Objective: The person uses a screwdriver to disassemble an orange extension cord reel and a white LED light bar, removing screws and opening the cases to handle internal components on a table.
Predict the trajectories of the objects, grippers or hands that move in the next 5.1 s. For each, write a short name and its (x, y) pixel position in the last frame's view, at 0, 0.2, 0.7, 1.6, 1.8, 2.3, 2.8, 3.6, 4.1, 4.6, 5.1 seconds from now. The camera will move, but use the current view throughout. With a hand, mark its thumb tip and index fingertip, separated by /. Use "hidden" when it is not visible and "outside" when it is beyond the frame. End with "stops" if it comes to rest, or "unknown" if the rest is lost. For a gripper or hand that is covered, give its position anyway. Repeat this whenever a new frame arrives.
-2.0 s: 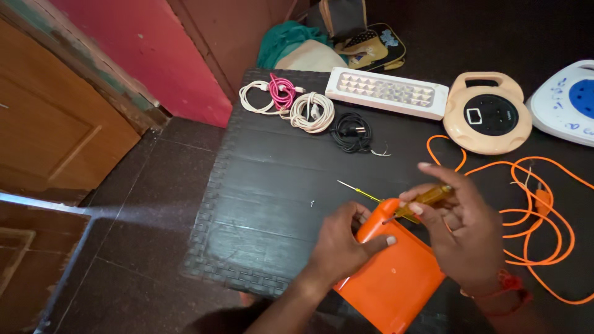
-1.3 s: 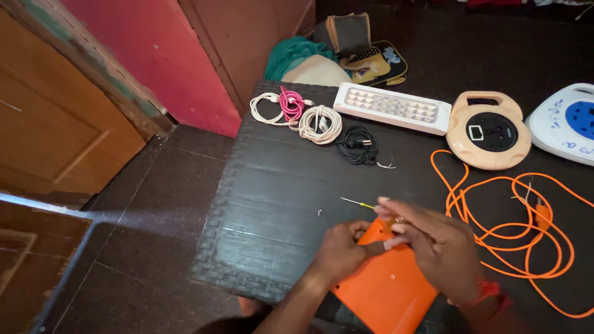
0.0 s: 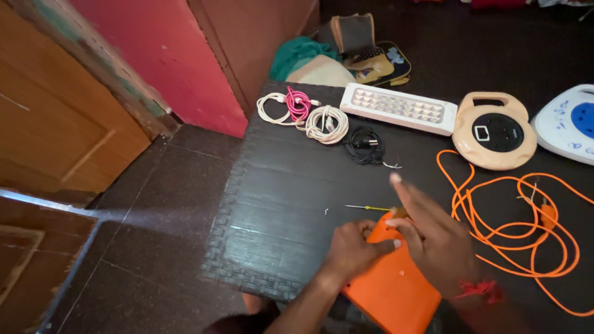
right hand: (398, 217)/(395, 181) (404, 220)/(386, 199) (383, 216)/(401, 207) (398, 222)/(388, 203) (389, 217)/(396, 206) (392, 218)/(389, 188) (395, 215)/(399, 204) (402, 226)/(381, 208) (384, 221)/(412, 226) (406, 225)/(380, 192) (382, 218)/(417, 226)

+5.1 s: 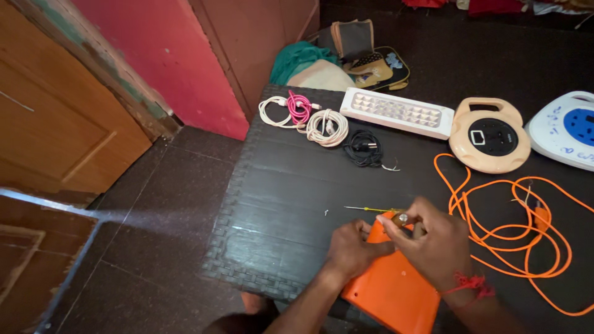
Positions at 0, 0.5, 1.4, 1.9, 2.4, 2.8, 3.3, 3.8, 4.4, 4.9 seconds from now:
orange and grey extension reel: (395, 275) (397, 280) (382, 303) (387, 301) (387, 300) (387, 298) (385, 291) stops
amber-handled screwdriver: (400, 220) (434, 214) (430, 229) (425, 224) (422, 223) (410, 228) (391, 240) (392, 238) (397, 233) (406, 231)
left hand: (395, 249)/(372, 242) (391, 236)/(375, 232) (371, 242)/(347, 254) (375, 240)/(354, 253) (374, 240)/(353, 252) (372, 237)/(354, 248) (369, 235)/(355, 240) stops
right hand: (379, 219)/(413, 226) (440, 193)/(449, 196) (431, 201)/(428, 210) (442, 200)/(423, 202) (447, 203)/(421, 199) (422, 221)/(403, 209) (397, 244)/(376, 221) (404, 238)/(380, 223) (384, 240)/(403, 229) (406, 251)/(368, 226)

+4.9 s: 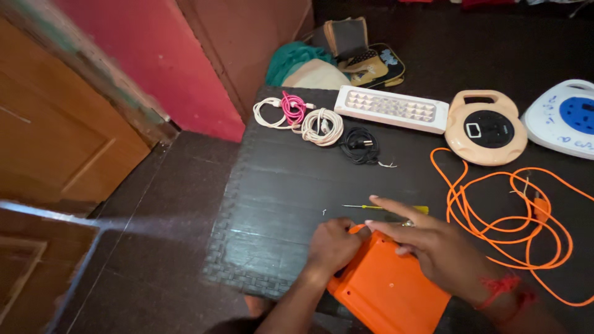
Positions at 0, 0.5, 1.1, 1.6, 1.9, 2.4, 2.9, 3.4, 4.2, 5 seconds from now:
amber-handled screwdriver: (405, 225) (400, 228) (394, 231) (398, 226) (404, 221) (396, 229) (402, 220) (398, 222) (403, 221) (391, 226)
right hand: (406, 245)/(367, 222) (389, 242)/(379, 207) (385, 228)/(386, 203) (392, 230)/(386, 209) (386, 230)/(399, 212) (396, 232)/(385, 208) (385, 230)/(396, 209) (391, 229)/(390, 218) (387, 228)/(392, 207) (401, 234)/(381, 221)

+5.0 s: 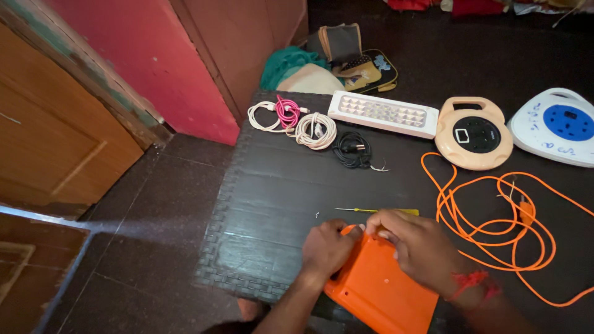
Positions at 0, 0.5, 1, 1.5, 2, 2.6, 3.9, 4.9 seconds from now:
amber-handled screwdriver: (382, 231) (391, 220) (389, 224) (391, 220) (388, 226) (386, 230) (408, 220) (376, 207)
right hand: (392, 239)/(373, 226) (374, 228)/(379, 207) (404, 229)/(373, 193) (376, 227)/(383, 218) (371, 235)/(372, 199) (397, 233)/(372, 205) (380, 217)/(411, 229) (418, 216)/(417, 211)

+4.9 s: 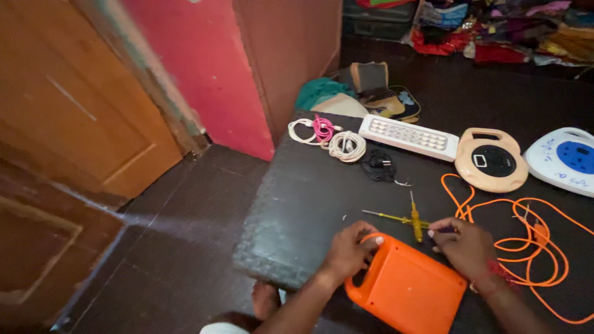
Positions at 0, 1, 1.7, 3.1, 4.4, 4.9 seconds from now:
orange and grey extension reel: (407, 286) (330, 270) (292, 245) (289, 236) (297, 243) (297, 243)
orange power cord: (520, 239) (520, 239) (520, 239) (520, 239) (490, 289) (464, 275)
left hand: (379, 238)/(376, 236) (312, 321)/(322, 310) (316, 279)/(325, 279) (292, 245)/(257, 217) outside/(467, 297) (419, 277)/(417, 243)
right hand: (432, 234)/(431, 230) (380, 243)/(345, 253) (345, 259)/(346, 245) (307, 183)/(307, 179) (494, 333)/(496, 319) (489, 262)/(476, 239)

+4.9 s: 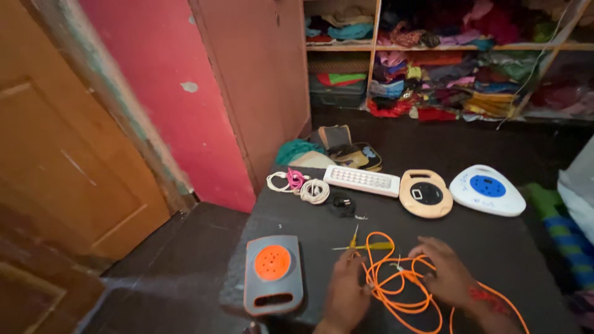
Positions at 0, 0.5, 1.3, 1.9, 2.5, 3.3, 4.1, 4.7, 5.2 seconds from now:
orange and grey extension reel: (274, 274) (274, 274) (274, 274) (274, 274) (274, 274) (274, 274) (283, 275) (295, 270) (359, 272)
amber-handled screwdriver: (354, 241) (354, 241) (354, 241) (354, 241) (354, 241) (349, 250) (358, 257) (361, 241) (375, 240)
thin yellow screwdriver: (369, 247) (369, 247) (369, 247) (369, 247) (369, 247) (369, 247) (361, 255) (366, 243) (373, 263)
white LED light bar: (362, 181) (359, 178) (386, 204) outside (429, 295) (443, 303) stops
orange power cord: (404, 283) (461, 266) stops
left hand: (369, 287)/(365, 258) (327, 247)/(319, 228) (331, 257)/(324, 238) (334, 272)/(335, 270) (348, 277)/(346, 271) (351, 261)/(348, 268) (285, 257)/(268, 241) (283, 283)/(274, 270) (340, 281)/(328, 271)
right hand: (427, 274)/(414, 255) (369, 195)/(368, 174) (383, 232)/(407, 208) outside (433, 332)/(453, 303) (348, 262)/(358, 264) (363, 253)/(362, 252) (367, 247)/(370, 241) (368, 250)/(378, 245)

